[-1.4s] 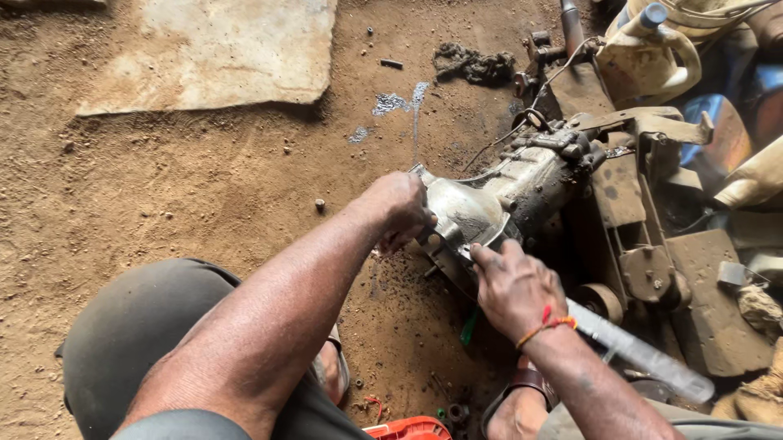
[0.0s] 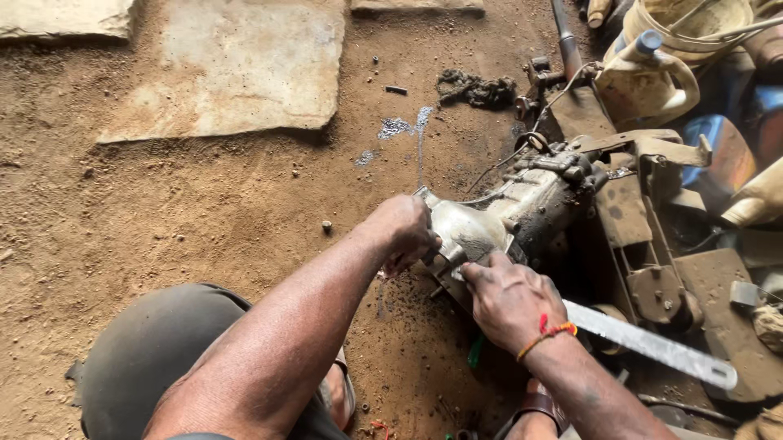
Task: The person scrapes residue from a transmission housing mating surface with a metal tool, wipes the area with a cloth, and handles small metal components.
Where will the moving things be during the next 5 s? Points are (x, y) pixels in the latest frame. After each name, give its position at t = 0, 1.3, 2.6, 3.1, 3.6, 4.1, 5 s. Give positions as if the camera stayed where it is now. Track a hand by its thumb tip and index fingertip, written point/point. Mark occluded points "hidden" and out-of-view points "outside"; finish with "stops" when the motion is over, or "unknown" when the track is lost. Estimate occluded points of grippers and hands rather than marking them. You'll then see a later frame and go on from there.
long flat metal blade: (596, 324) (607, 316) (586, 322) (590, 330) (510, 358) (449, 284) (462, 269)
left hand: (439, 241)/(423, 249) (436, 236)/(418, 245) (430, 230)/(414, 244) (429, 232)/(412, 244) (432, 235)/(414, 249) (429, 233)/(412, 242) (433, 236)/(406, 247)
right hand: (474, 281)/(465, 272) (492, 284)/(485, 277) (474, 277)/(467, 269) (480, 286)/(477, 281) (469, 255)/(476, 238) (459, 300)/(460, 283) (475, 289)/(473, 274)

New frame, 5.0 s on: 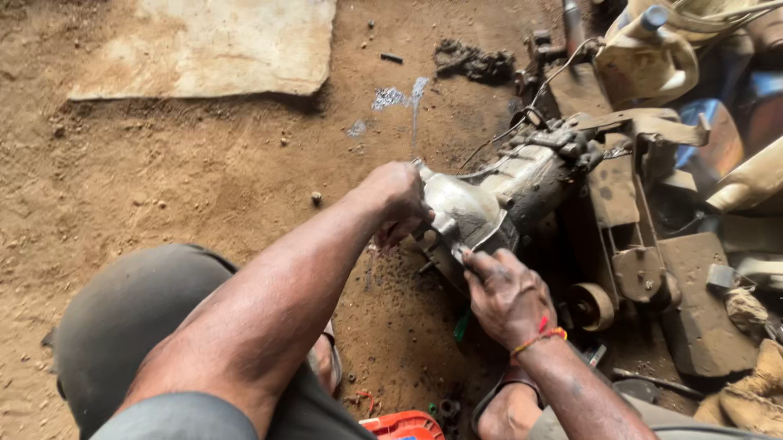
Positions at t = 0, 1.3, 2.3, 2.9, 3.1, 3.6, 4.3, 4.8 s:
long flat metal blade: (460, 253) (481, 262) (511, 234) (465, 258) (458, 249) (467, 262) (458, 250) (501, 346)
left hand: (431, 219)/(403, 228) (435, 217)/(412, 221) (433, 217)/(412, 222) (430, 215)/(411, 217) (432, 219)/(411, 215) (429, 217)/(409, 216) (428, 220)/(410, 212) (432, 218)/(417, 207)
right hand: (472, 273)/(471, 258) (495, 264)/(481, 260) (501, 239)/(499, 228) (476, 270)/(468, 260) (469, 261)/(471, 250) (479, 275)/(473, 265) (466, 265)/(466, 251) (477, 233)/(478, 222)

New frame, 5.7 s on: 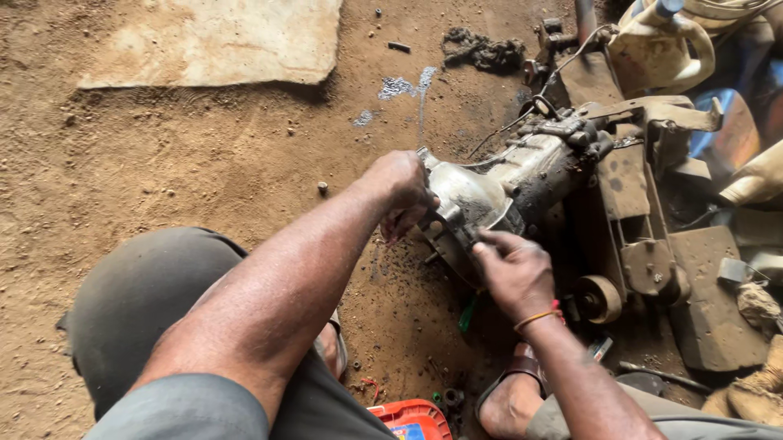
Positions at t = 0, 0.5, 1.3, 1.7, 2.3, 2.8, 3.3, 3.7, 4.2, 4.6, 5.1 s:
long flat metal blade: (471, 238) (474, 245) (473, 233) (477, 236) (473, 209) (599, 296) (599, 304) (611, 296) (623, 307) (597, 318) (599, 302)
right hand: (478, 243)/(482, 228) (475, 255)/(475, 241) (481, 247)/(481, 233) (487, 250)/(488, 237) (488, 222)/(484, 209) (493, 231)/(489, 220) (488, 235)/(484, 225) (492, 238)/(486, 228) (496, 248)/(490, 230) (487, 243)/(482, 224) (480, 239)/(475, 234)

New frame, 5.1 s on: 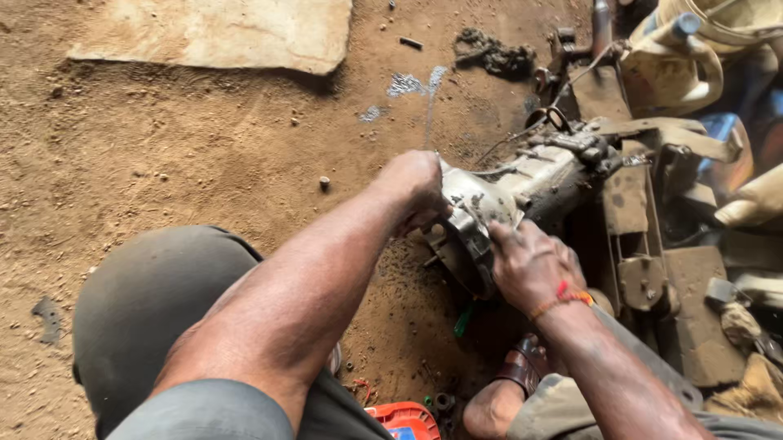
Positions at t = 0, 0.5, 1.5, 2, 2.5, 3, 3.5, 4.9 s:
long flat metal blade: (606, 320) (598, 321) (501, 226) (491, 232) (481, 252) (479, 241) (481, 217) (595, 276)
right hand: (490, 248)/(485, 242) (497, 234)/(495, 210) (505, 237)/(508, 224) (499, 244)/(502, 227) (491, 267)/(492, 247) (484, 255)/(486, 239) (487, 231)/(490, 217) (490, 222)/(482, 219)

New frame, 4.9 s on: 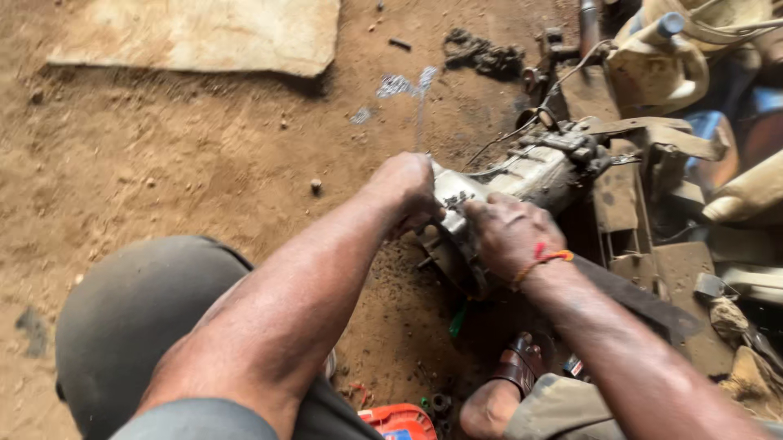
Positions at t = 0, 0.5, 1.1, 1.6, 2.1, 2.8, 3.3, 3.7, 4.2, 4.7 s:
long flat metal blade: (590, 273) (628, 287) (753, 298) outside outside (639, 302) (596, 296) (623, 308) (621, 301) (612, 295)
small pink-white cloth: hidden (379, 238) (412, 170) (414, 337) (504, 195) hidden hidden hidden hidden hidden
left hand: (439, 217)/(416, 213) (420, 216)/(409, 210) (413, 186)/(416, 185) (487, 264)/(497, 278) (488, 224)/(507, 201) (394, 246)/(382, 249) (402, 245)/(427, 214) (414, 243)/(429, 218) (394, 254)/(435, 228) (394, 252)/(434, 227)
right hand: (485, 220)/(477, 218) (514, 231)/(501, 213) (557, 179)/(560, 148) (640, 173)/(650, 132) (645, 198)/(651, 161) (533, 253)/(514, 242) (503, 247)/(483, 234) (508, 250)/(497, 245) (506, 257)/(489, 245) (494, 240)/(489, 239)

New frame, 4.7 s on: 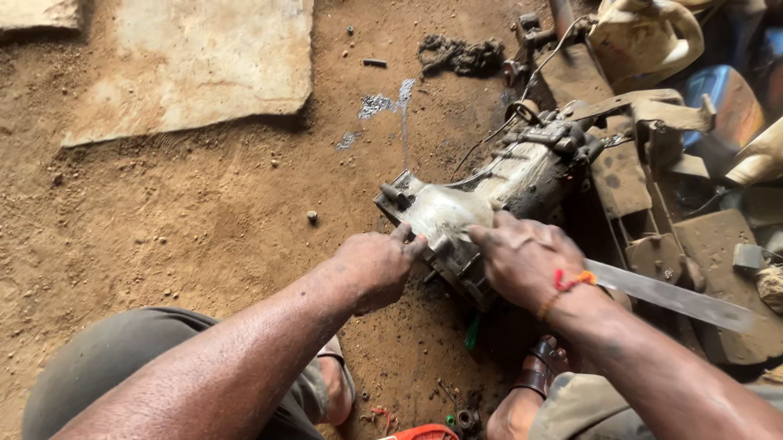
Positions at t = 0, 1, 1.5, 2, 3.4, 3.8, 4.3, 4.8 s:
long flat metal blade: (612, 277) (575, 249) (634, 265) (612, 266) (609, 251) (625, 250) (607, 262) (577, 237)
left hand: (388, 265)/(425, 234) (389, 263)/(431, 236) (402, 261)/(399, 258) (393, 263)/(406, 252) stops
right hand: (483, 239)/(479, 238) (459, 227)/(457, 229) (501, 239)/(494, 230) (489, 253)/(478, 243) (503, 252)/(484, 242) (507, 245)/(491, 231) (495, 249)/(478, 235) (497, 252)/(467, 239)

